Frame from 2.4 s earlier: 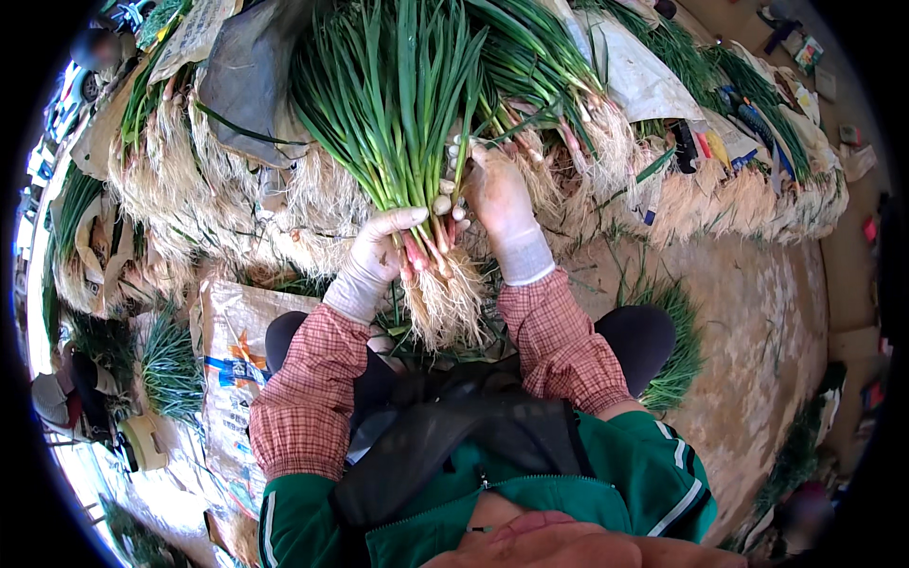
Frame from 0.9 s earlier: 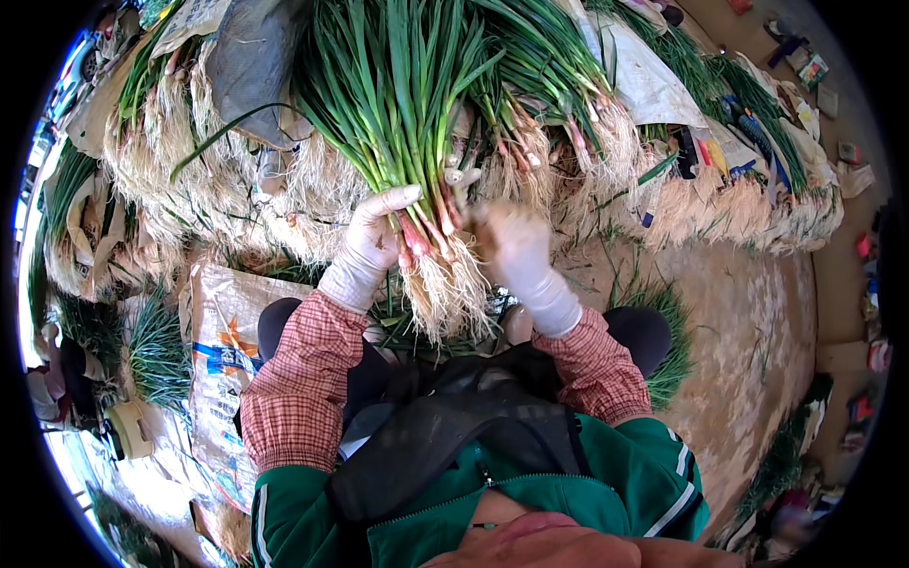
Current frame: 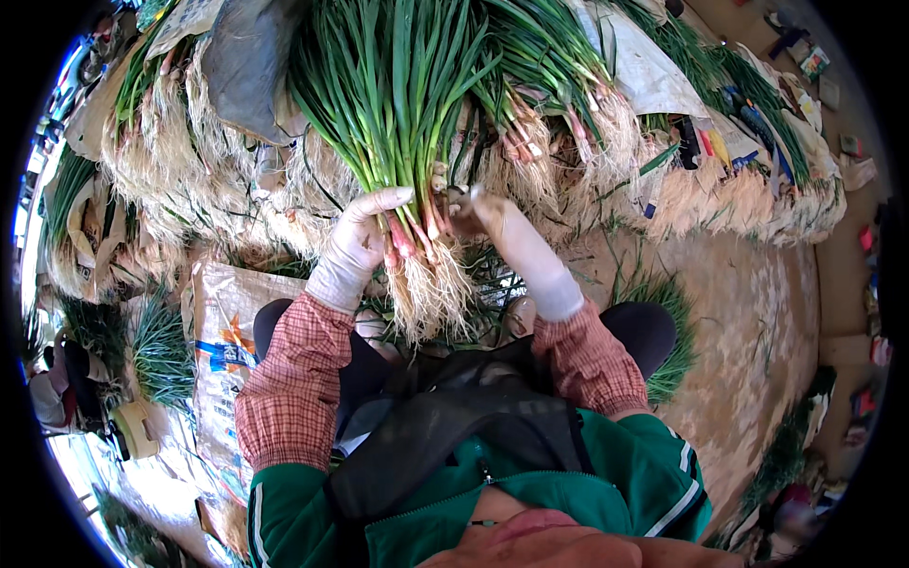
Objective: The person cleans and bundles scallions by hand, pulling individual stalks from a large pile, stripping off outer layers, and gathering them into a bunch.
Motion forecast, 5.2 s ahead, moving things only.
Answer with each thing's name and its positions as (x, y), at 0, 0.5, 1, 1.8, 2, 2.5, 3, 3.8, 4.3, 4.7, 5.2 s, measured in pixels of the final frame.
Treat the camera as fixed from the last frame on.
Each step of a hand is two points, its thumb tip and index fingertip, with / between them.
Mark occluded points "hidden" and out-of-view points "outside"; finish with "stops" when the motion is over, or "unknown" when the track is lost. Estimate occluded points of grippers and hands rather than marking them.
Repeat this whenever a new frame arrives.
bunch of scallions: (398, 149) (404, 154) (349, 135) (377, 143) (364, 147) (371, 133) (366, 145) (341, 154) (364, 148) (377, 154) (354, 150)
single scallion: hidden hidden (495, 84) (426, 127) (417, 133) hidden hidden hidden hidden hidden hidden
single scallion: hidden hidden hidden hidden hidden hidden hidden hidden (451, 127) (423, 145) (411, 140)
left hand: (399, 193)/(433, 186) (405, 198)/(437, 185) (349, 177)/(396, 140) (382, 189)/(410, 179) (374, 189)/(403, 171) (384, 188)/(410, 174) (389, 198)/(412, 195) (338, 191)/(388, 165) (360, 202)/(403, 181) (390, 205)/(422, 187) (342, 195)/(393, 168)
right hand: (465, 200)/(454, 215) (466, 168)/(455, 169) (541, 148)/(534, 143) (432, 145)/(422, 147) (425, 211)/(427, 198) (429, 160)/(418, 164) (427, 148)/(415, 151) (448, 260)/(443, 250) (468, 193)/(461, 199) (436, 152)/(429, 150) (474, 197)/(470, 190)

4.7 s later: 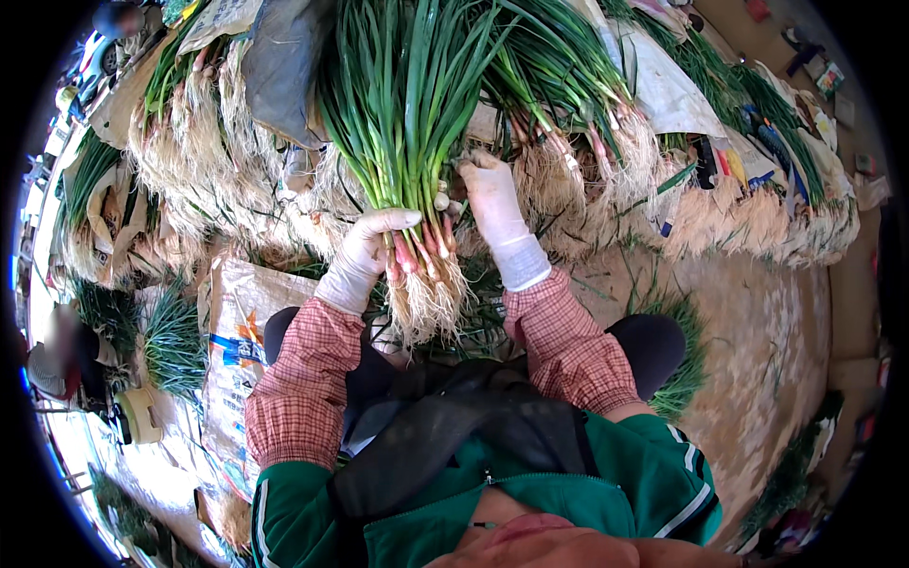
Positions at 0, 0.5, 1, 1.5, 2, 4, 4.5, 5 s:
bunch of scallions: (401, 163) (379, 158) (398, 155) (410, 156) (413, 158) (391, 157) stops
single scallion: hidden hidden hidden (483, 145) (460, 158) hidden hidden hidden
left hand: (412, 213)/(443, 196) (367, 201)/(416, 177) (386, 197)/(439, 182) (400, 193)/(456, 183) (399, 202)/(443, 194) (394, 195)/(433, 168) (355, 185)/(413, 160) (365, 193)/(422, 163)
right hand: (457, 163)/(450, 161) (493, 209)/(488, 202) (507, 225)/(501, 218) (499, 217)/(508, 222) (482, 204)/(479, 206) (488, 145)/(475, 144) (475, 135)/(440, 137) (473, 211)/(471, 216)

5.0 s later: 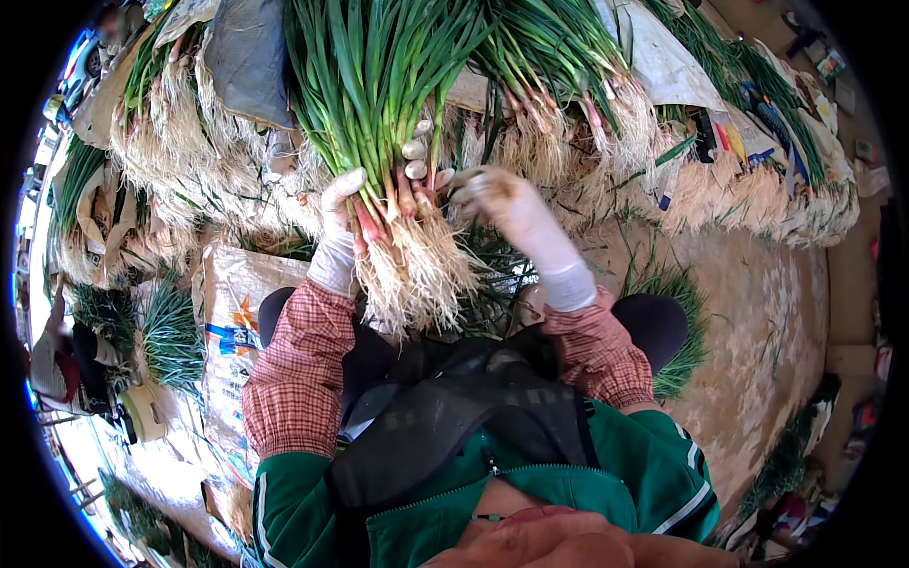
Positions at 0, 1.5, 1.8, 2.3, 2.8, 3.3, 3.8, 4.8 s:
bunch of scallions: (378, 131) (396, 145) (405, 138) (406, 130) (407, 130) (405, 135) (412, 132) (396, 130)
single scallion: hidden hidden (524, 63) (450, 124) hidden hidden hidden hidden
single scallion: hidden hidden hidden hidden (521, 55) (465, 119) (468, 121) hidden
left hand: (353, 170)/(413, 137) (371, 183)/(433, 166) (383, 178)/(451, 145) (389, 167)/(436, 157) (393, 169)/(440, 156) (383, 178)/(423, 170) (394, 170)/(431, 178) (379, 171)/(420, 150)
right hand: (467, 185)/(466, 191) (465, 213)/(463, 210) (550, 113)/(550, 108) (462, 132)/(450, 135) (539, 104)/(534, 104) (506, 143)/(496, 140) (476, 152)/(457, 151) (478, 187)/(469, 184)

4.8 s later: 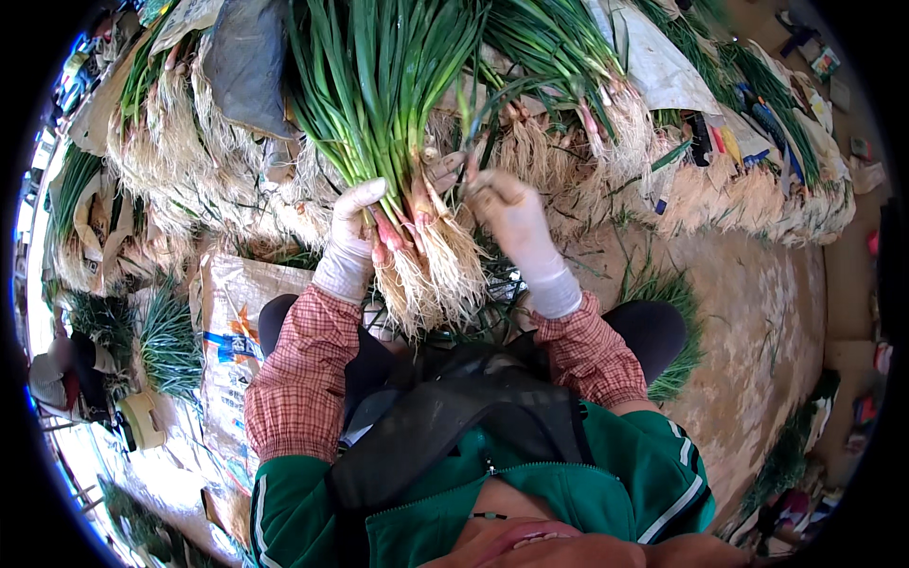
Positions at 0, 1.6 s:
single scallion: (466, 114) (453, 140)
right hand: (473, 196)/(464, 193) (509, 192)/(510, 170)

